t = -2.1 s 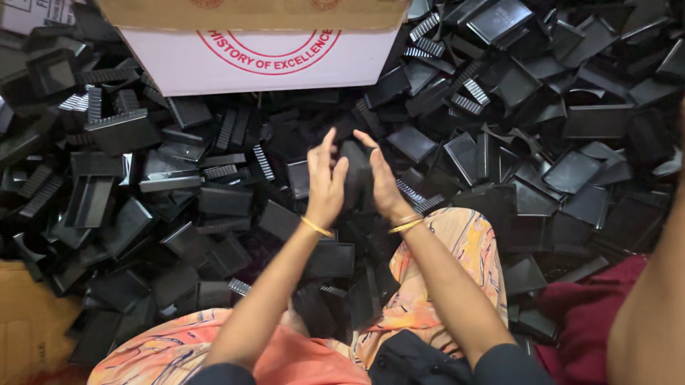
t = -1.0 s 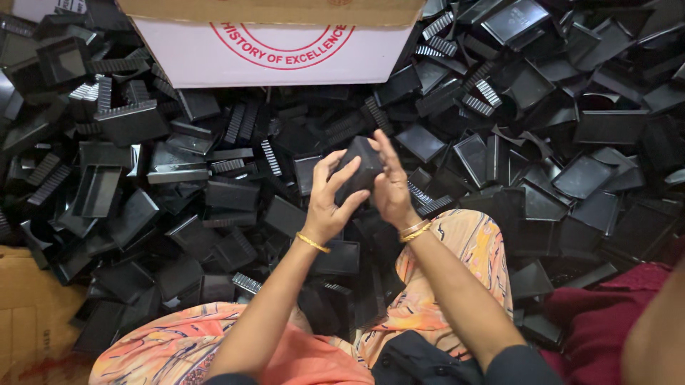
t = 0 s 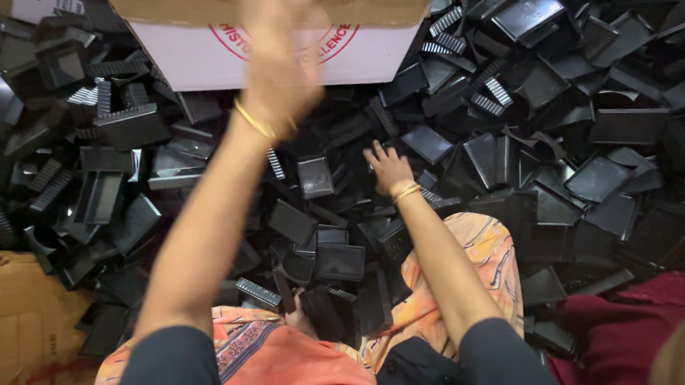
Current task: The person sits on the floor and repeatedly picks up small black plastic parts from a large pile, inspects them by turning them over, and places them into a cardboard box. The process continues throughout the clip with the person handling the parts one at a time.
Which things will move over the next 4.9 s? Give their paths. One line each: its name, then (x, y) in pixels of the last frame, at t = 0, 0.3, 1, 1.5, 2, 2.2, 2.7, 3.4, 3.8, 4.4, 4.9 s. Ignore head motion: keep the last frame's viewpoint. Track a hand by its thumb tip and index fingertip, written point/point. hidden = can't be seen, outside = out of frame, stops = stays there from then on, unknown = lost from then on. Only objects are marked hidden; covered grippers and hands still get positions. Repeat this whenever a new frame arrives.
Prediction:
black ribbed plastic tray: hidden hidden hidden (307, 148) (312, 144) (327, 157) (352, 189) (354, 174) hidden hidden hidden
black plastic cover: hidden hidden hidden (406, 136) (447, 127) (386, 162) (367, 180) (357, 184) hidden hidden hidden
black plastic cover: (427, 143) (427, 143) (427, 143) (427, 143) (427, 143) (427, 143) (427, 143) (427, 143) (426, 138) (419, 118) (407, 143)
black ribbed plastic tray: hidden hidden hidden hidden hidden hidden hidden hidden (381, 169) (381, 169) (354, 120)
right hand: (377, 176)/(366, 145) (360, 152)/(363, 128) (371, 170)/(371, 158) (383, 165)/(386, 150) (427, 145)/(448, 118) (391, 186)/(411, 133) (378, 215)/(367, 153) (368, 175)/(370, 152) (421, 166)/(436, 135) (408, 140)/(436, 119) (428, 115)/(407, 108)

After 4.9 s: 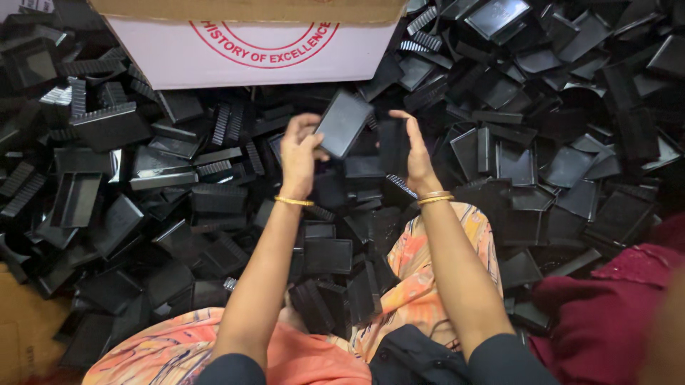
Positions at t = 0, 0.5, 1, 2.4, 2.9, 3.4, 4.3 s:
black plastic cover: (392, 144) (378, 134) (379, 137) (368, 84) hidden hidden hidden
black ribbed plastic tray: (342, 124) (370, 132) (371, 138) (368, 76) hidden hidden hidden
black plastic case: hidden hidden hidden hidden hidden (371, 142) (323, 174)
left hand: (327, 139)/(325, 123) (377, 166)/(360, 128) (375, 177)/(361, 140) (327, 102)/(331, 67) (343, 151)/(336, 110) (291, 28)/(289, 5) (307, 142)/(307, 135)
right hand: (410, 119)/(390, 112) (399, 125)/(383, 105) (404, 141)/(397, 95) (371, 137)/(382, 107) (352, 162)/(353, 139) (365, 170)/(361, 141) (347, 185)/(337, 135)

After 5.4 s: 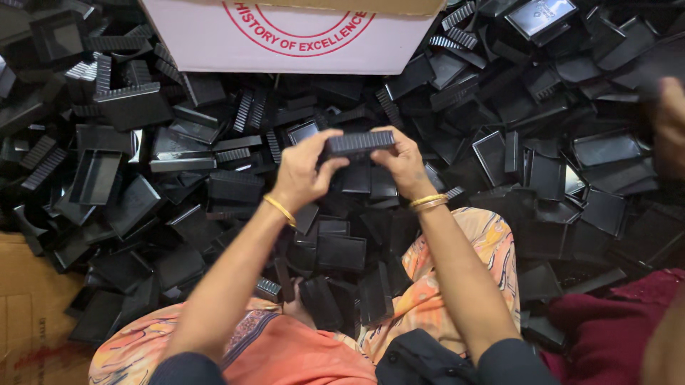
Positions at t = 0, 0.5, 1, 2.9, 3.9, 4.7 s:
black plastic cover: hidden hidden hidden (420, 195) (456, 146) (401, 148)
black ribbed plastic tray: hidden hidden hidden (345, 195) (354, 182) (391, 149)
left hand: (343, 159)/(339, 132) (343, 104)/(327, 73) (334, 167)/(323, 147) unknown
right hand: (370, 154)/(371, 132) (336, 190)/(340, 169) (350, 188)/(344, 156) (419, 174)/(427, 161) (496, 112)/(473, 116) (404, 134)/(393, 120)

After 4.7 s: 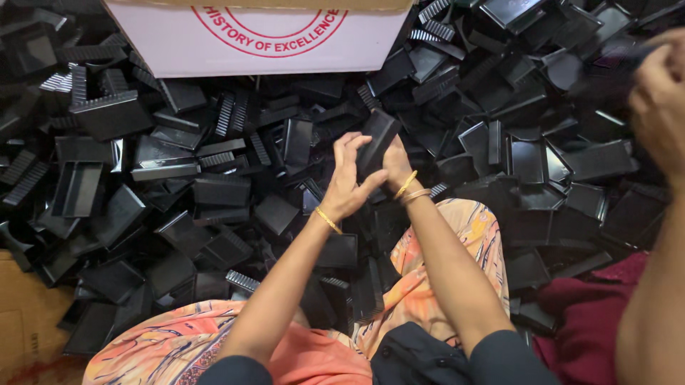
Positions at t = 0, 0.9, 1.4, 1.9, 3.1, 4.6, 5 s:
black plastic cover: (381, 142) (375, 148) (390, 159) hidden hidden hidden hidden
black ribbed plastic tray: (374, 144) (367, 149) (387, 151) hidden hidden hidden hidden
black plastic case: hidden hidden hidden (371, 180) (343, 150) hidden hidden
left hand: (380, 167)/(364, 137) (378, 175)/(366, 136) (367, 177)/(366, 150) (287, 11)/(274, 1) (356, 162)/(339, 133) unknown
right hand: (385, 129)/(374, 115) (401, 124)/(377, 105) (445, 113)/(408, 146) (380, 202)/(387, 188) (358, 173)/(354, 123) (434, 142)/(458, 116) (436, 162)/(451, 125)

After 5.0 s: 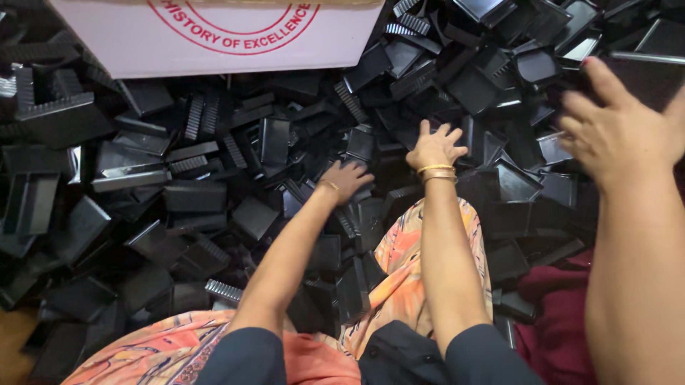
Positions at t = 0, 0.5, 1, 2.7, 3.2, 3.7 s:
black ribbed plastic tray: (351, 182) (277, 163) (290, 167) (311, 149) hidden hidden
black plastic cover: hidden hidden (361, 148) (313, 162) hidden hidden
black ribbed plastic tray: (322, 252) (322, 252) (322, 252) (322, 252) (322, 252) (315, 266)
left hand: (356, 187)/(381, 170) (282, 158)/(277, 134) (292, 168)/(279, 148) (297, 172)/(284, 150) (291, 110)/(288, 86) (304, 280)/(309, 253)
right hand: (415, 157)/(428, 121) (378, 140)/(389, 108) (363, 188)/(359, 162) (324, 157)/(321, 141) (327, 188)/(328, 163) (305, 226)/(300, 198)

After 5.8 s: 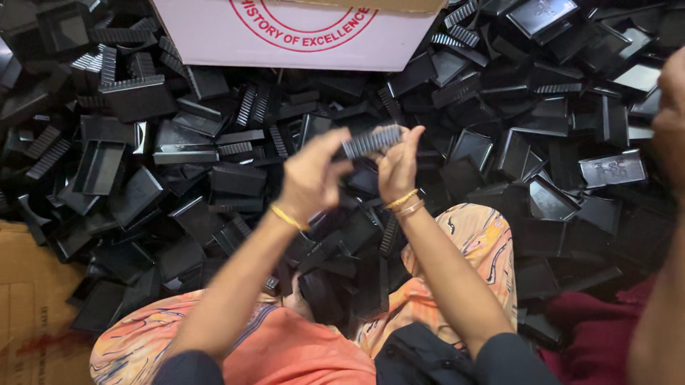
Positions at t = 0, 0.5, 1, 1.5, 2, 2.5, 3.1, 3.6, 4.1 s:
black plastic cover: hidden (335, 275) (395, 174) (365, 179) (393, 162) (375, 169) (365, 160) (361, 165) hidden
black plastic part: hidden (322, 202) (324, 192) (343, 177) hidden hidden hidden hidden hidden
black ribbed plastic tray: hidden hidden hidden hidden (353, 222) (316, 174) (356, 153) (359, 155) hidden
left hand: (338, 154)/(344, 120) (327, 134)/(327, 135) (339, 226)/(335, 209) (346, 174)/(341, 165) (353, 245)/(354, 201) (337, 186)/(317, 159) (357, 181)/(351, 147) (345, 170)/(337, 148) (320, 33)/(323, 19)
right hand: (410, 131)/(385, 139) (348, 295)/(316, 268) (412, 139)/(390, 141) (391, 152)/(364, 145) (433, 130)/(404, 125) (381, 146)/(378, 133) (392, 164)/(385, 118) (372, 157)/(374, 141) (317, 212)/(338, 194)

